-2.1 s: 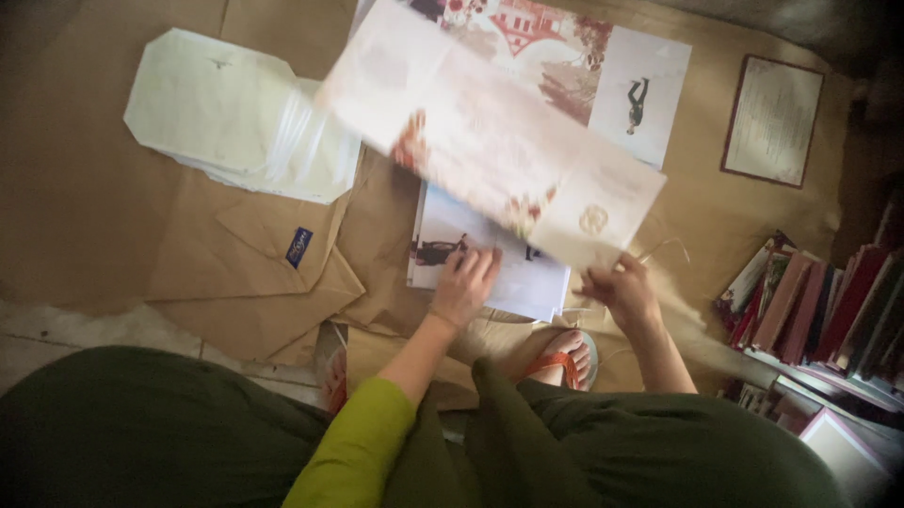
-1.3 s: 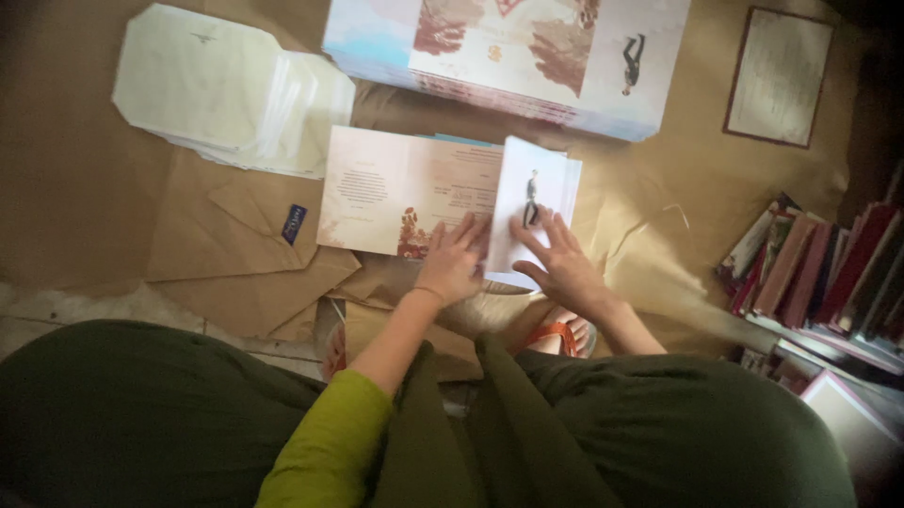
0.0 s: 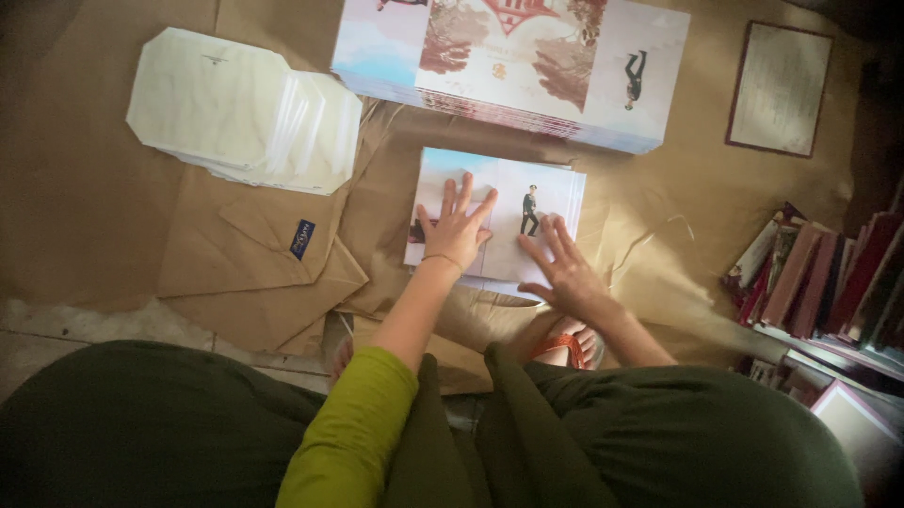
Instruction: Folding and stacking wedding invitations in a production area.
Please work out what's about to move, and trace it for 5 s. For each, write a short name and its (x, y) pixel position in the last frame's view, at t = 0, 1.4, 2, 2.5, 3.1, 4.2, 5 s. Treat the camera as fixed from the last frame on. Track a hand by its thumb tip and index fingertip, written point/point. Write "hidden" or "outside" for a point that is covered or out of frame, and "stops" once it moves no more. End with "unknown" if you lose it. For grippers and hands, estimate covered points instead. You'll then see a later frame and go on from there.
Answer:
gatefold wedding invitation: hidden hidden (500, 57) (502, 57) (573, 21) (522, 223) (490, 219)
gatefold wedding invitation: (511, 45) (518, 23) (508, 10) (513, 4) (587, 5) (528, 56) (528, 56)
left hand: (489, 237)/(497, 194) (493, 235)/(501, 194) (493, 232)/(500, 190) (493, 230)/(499, 190) (494, 231)/(499, 191) (526, 257)/(530, 220) (380, 211)/(364, 203)
right hand: (520, 285)/(521, 235) (686, 126)/(689, 109) (664, 123)/(648, 102) (651, 113)/(659, 106) (678, 90)/(650, 77) (684, 195)/(679, 202) (529, 280)/(528, 231)

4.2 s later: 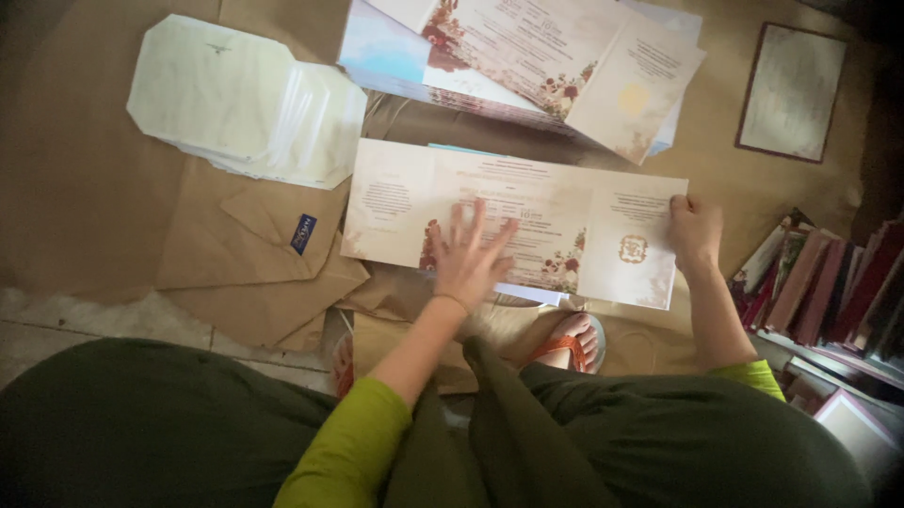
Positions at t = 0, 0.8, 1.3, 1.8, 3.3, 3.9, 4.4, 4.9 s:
gatefold wedding invitation: (511, 222) (479, 218) (504, 224) (503, 226) hidden hidden hidden hidden
gatefold wedding invitation: (523, 42) (523, 42) (523, 42) (523, 42) (470, 211) (477, 215) (493, 220) (491, 228)
left hand: (514, 258)/(519, 219) (365, 208)/(348, 199) (504, 245)/(500, 189) (501, 251)/(509, 203) (506, 269)/(502, 222) (346, 199)/(339, 193) (498, 238)/(495, 188) (493, 243)/(496, 198)
right hand: (676, 196)/(671, 203) (517, 281)/(518, 231) (518, 283)/(538, 224) (523, 307)/(525, 241) (545, 297)/(556, 231) (508, 282)/(506, 235) (519, 289)/(529, 235) (586, 198)/(608, 179)

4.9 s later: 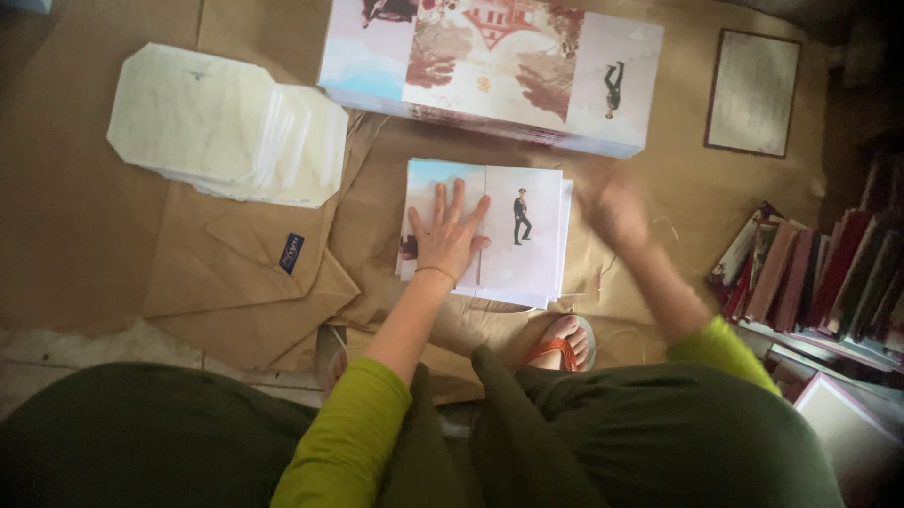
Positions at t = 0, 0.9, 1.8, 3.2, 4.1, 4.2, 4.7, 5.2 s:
gatefold wedding invitation: hidden (497, 68) (476, 195) (462, 212) (476, 213) stops
gatefold wedding invitation: (492, 56) (496, 41) (508, 28) stops
left hand: (487, 245)/(489, 200) (489, 245)/(491, 203) (515, 249)/(523, 211) (461, 225)/(471, 200) (483, 220)/(472, 169) (479, 222)/(477, 174) (480, 226)/(482, 182) (431, 162)/(437, 149)
right hand: (575, 198)/(595, 180) (648, 126)/(646, 115) (628, 171)/(616, 165) (506, 265)/(505, 215) (504, 269)/(507, 214) (504, 271)/(507, 216) (509, 289)/(505, 224) (479, 284)/(466, 230)

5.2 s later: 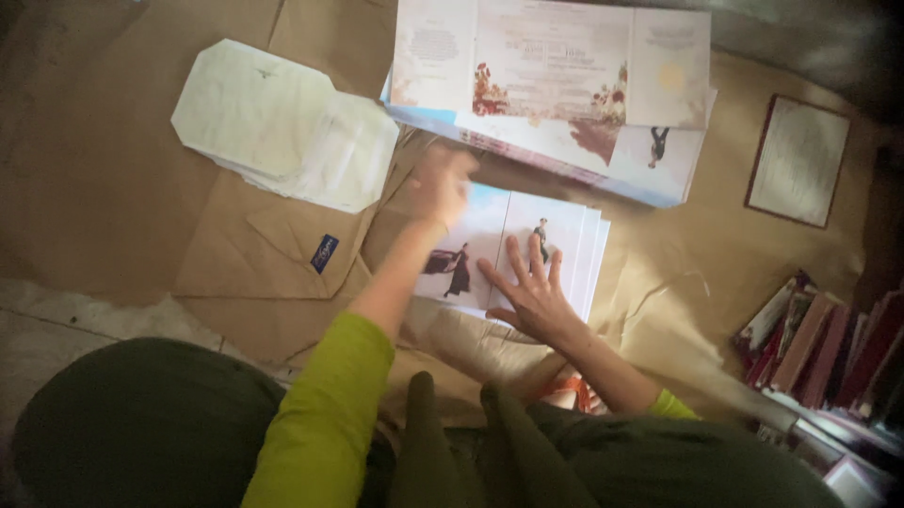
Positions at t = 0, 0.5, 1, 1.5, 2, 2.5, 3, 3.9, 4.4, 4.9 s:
gatefold wedding invitation: (551, 61) (571, 24) (643, 33) (522, 249) (512, 264) (499, 271) (496, 275) (526, 277) (537, 269) (545, 288)
stack of folded invitations: (508, 258) (508, 258) (508, 258) (508, 258) (508, 258) (508, 258) (508, 258) (503, 261) (514, 264) (535, 270)
left hand: (455, 190)/(463, 179) (442, 102)/(385, 90) (425, 137)/(413, 116) (438, 238)/(422, 203) (498, 270)/(486, 215) (497, 274)/(494, 227) (488, 254)/(471, 212) (499, 276)/(443, 201) (479, 249)/(448, 215) (477, 245)/(482, 240)
right hand: (485, 316)/(480, 261) (487, 311)/(484, 255) (483, 311)/(480, 255) (483, 318)/(497, 302) (503, 339)/(513, 305) (636, 310)/(642, 265) (489, 312)/(517, 244) (536, 283)/(608, 243) (562, 283)/(618, 255) (597, 301)/(595, 274)

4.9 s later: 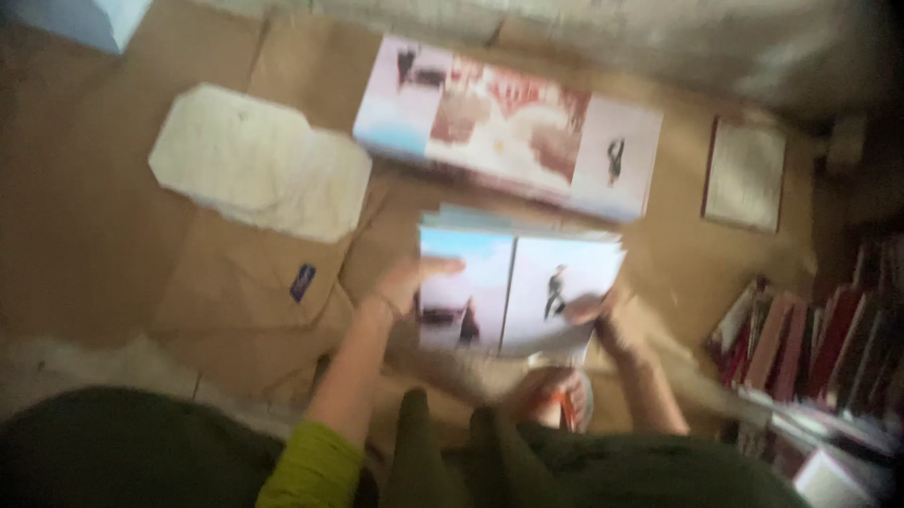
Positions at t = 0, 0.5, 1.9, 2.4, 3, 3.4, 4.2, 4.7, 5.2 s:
stack of folded invitations: (514, 286) (517, 248) (587, 284) (514, 258) (598, 249) (580, 287) (554, 256) stops
left hand: (458, 267)/(462, 262) (459, 272)/(457, 221) (541, 319)/(532, 240) (516, 314)/(532, 224) (548, 303)/(517, 221) (538, 315)/(529, 253) (545, 289)/(568, 227) (426, 263)/(487, 204) (498, 290)/(571, 248)
right hand: (573, 310)/(570, 286) (558, 297)/(562, 272) (622, 333)/(650, 260) (548, 311)/(550, 292) (616, 296)/(637, 197) (605, 317)/(626, 260) (556, 297)/(592, 224) (555, 304)/(587, 242) (563, 302)/(585, 235)

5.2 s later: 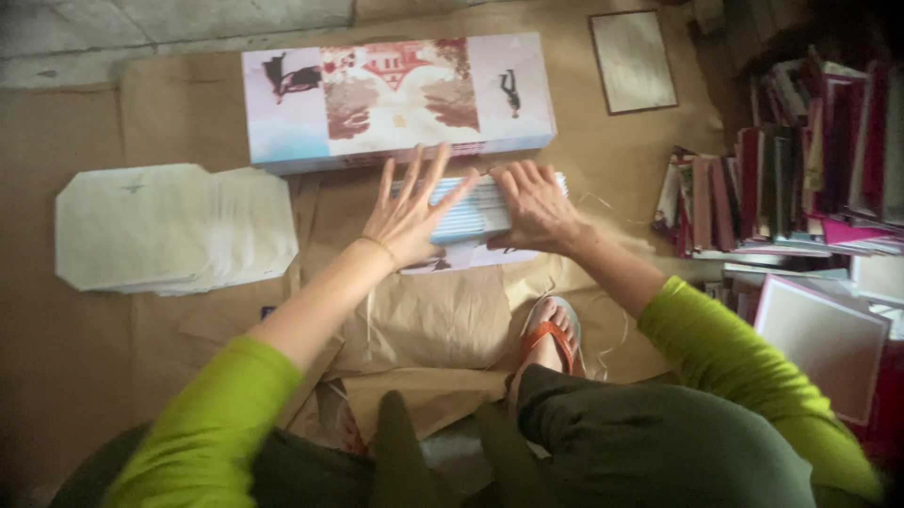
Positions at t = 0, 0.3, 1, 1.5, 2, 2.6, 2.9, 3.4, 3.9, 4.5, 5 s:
stack of folded invitations: (477, 206) (490, 210) outside outside outside outside outside hidden hidden hidden hidden
bunch of unfolded invitation sheets: (398, 97) (398, 97) (398, 97) (398, 97) (398, 97) (398, 97) (398, 97) (398, 97) (431, 55) stops
left hand: (427, 254)/(481, 191) (443, 243)/(466, 167) (877, 240)/outside outside outside outside outside (310, 63)/(312, 44) (321, 122)/(286, 91) (293, 128)/(258, 122) (335, 137)/(293, 98)
right hand: (494, 246)/(495, 174) (484, 254)/(491, 186) outside outside outside outside outside (734, 179)/(743, 146) (568, 131)/(575, 92) (578, 111)/(573, 92) (560, 123)/(569, 88)

